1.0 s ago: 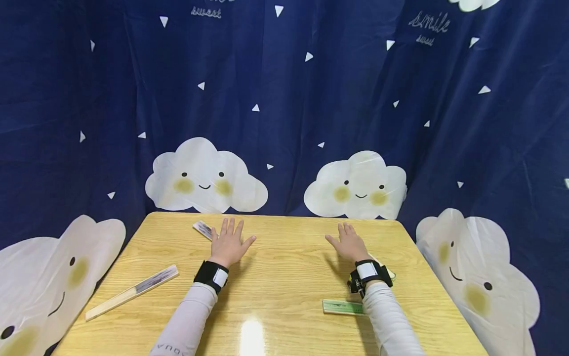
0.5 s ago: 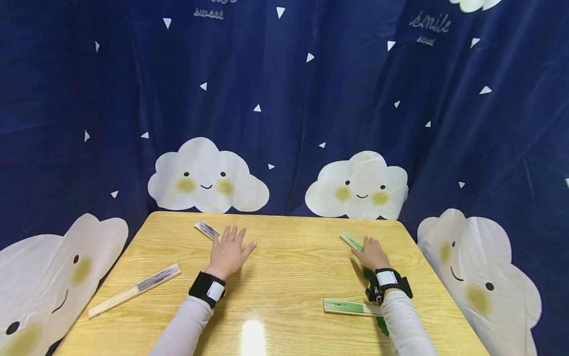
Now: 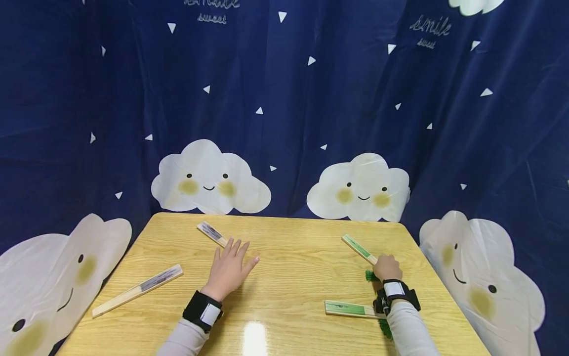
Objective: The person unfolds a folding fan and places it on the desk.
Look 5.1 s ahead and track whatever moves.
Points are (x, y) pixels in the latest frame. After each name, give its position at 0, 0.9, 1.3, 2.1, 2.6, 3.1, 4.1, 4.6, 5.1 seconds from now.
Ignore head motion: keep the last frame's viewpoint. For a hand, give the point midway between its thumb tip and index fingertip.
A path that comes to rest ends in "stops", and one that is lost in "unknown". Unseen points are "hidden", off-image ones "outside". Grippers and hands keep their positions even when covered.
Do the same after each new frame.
green folding fan with tassel: (369, 257) (349, 245) (325, 239) (285, 251) (286, 255) (284, 254) (291, 241) (297, 237) (298, 234)
left hand: (256, 250) (260, 256) (275, 254) (286, 252) (285, 256) (285, 257) (283, 258) (275, 257) (274, 258)
right hand: (381, 266) (355, 253) (330, 247) (292, 262) (294, 264) (294, 265) (310, 256) (323, 262) (327, 264)

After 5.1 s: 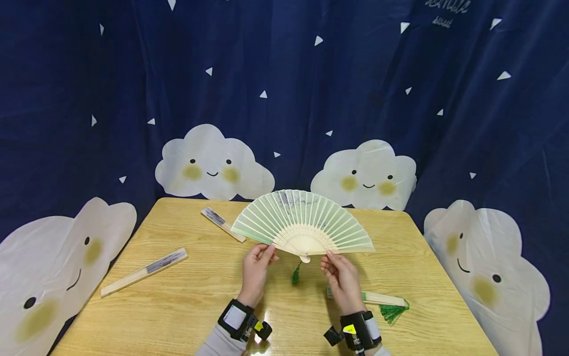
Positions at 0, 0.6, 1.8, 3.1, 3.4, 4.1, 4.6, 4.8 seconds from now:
green folding fan with tassel: (302, 223) (318, 226) (367, 233) (374, 225) stops
green folding fan with tassel: (368, 298) (368, 298) (368, 298) (368, 298) (370, 296) (359, 292) (329, 264) (321, 266)
left hand: (277, 246) (290, 244) (332, 244) (342, 265) (330, 280) (299, 273) (311, 269) (317, 268)
right hand: (330, 253) (342, 252) (376, 257) (384, 276) (376, 301) (365, 298) (334, 275) (324, 275)

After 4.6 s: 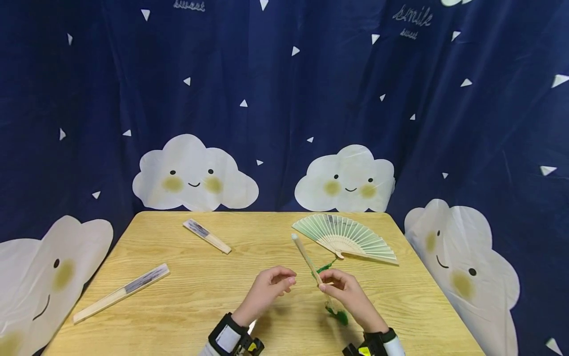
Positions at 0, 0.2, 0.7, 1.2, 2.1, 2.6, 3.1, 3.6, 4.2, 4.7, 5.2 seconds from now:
green folding fan with tassel: (314, 271) (306, 273) (300, 276) (297, 273) (304, 256) (304, 244) (303, 244) (296, 266) (299, 274) (299, 277) (303, 277)
left hand: (298, 276) (303, 275) (300, 277) (297, 277) (284, 269) (275, 265) (273, 269) (269, 280) (272, 288) (273, 291) (277, 291)
right hand: (320, 280) (311, 281) (304, 283) (306, 283) (329, 278) (334, 278) (334, 281) (328, 297) (326, 303) (325, 305) (329, 307)

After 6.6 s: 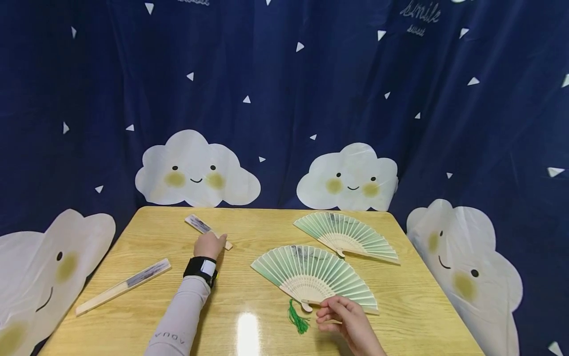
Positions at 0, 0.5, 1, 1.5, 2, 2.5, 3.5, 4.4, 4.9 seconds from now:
white floral folding fan: (209, 231) (210, 233) (228, 236) (281, 251) (298, 268) (298, 269) (292, 242) (273, 247) (247, 287)
left hand: (224, 240) (224, 243) (236, 253) (278, 278) (294, 293) (295, 284) (274, 268) (254, 275) (225, 308)
right hand: (325, 301) (321, 302) (314, 291) (300, 274) (300, 282) (302, 285) (321, 276) (325, 280) (318, 322)

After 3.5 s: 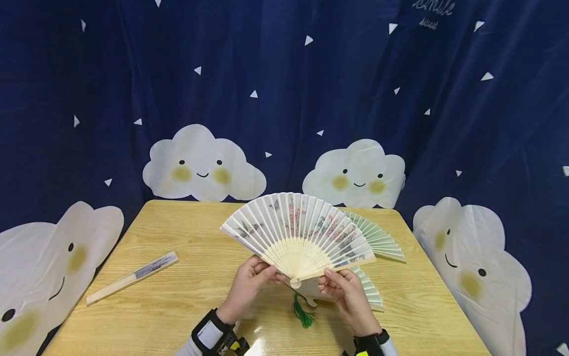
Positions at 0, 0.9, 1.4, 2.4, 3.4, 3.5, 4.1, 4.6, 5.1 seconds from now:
white floral folding fan: (298, 238) (280, 243) (253, 282) (252, 323) (260, 331) stops
white floral folding fan: (133, 277) (133, 277) (133, 277) (133, 277) (133, 277) (133, 277) (133, 278) (145, 279) (186, 270)
left hand: (280, 264) (260, 271) (231, 301) (215, 348) (208, 335) (198, 317) (133, 279) (139, 292) (185, 286)
right hand: (327, 272) (330, 277) (323, 318) (339, 351) (350, 349) (352, 346) (341, 339) (332, 326) (305, 311)

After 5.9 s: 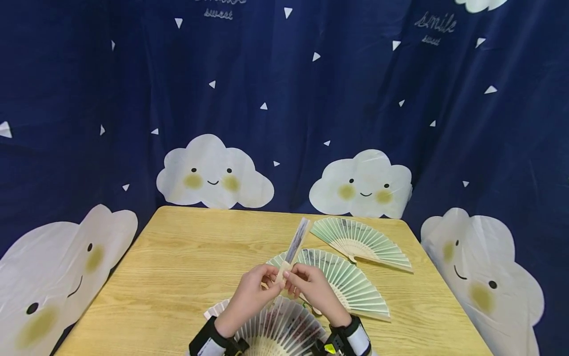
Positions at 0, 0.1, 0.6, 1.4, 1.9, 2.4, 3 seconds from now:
white floral folding fan: (287, 263) (287, 263) (287, 262) (284, 244) (280, 232) (270, 226) (233, 223)
left hand: (285, 278) (286, 278) (283, 277) (267, 271) (262, 268) (251, 264) (218, 253)
right hand: (288, 278) (289, 278) (294, 280) (311, 270) (316, 265) (306, 253) (263, 235)

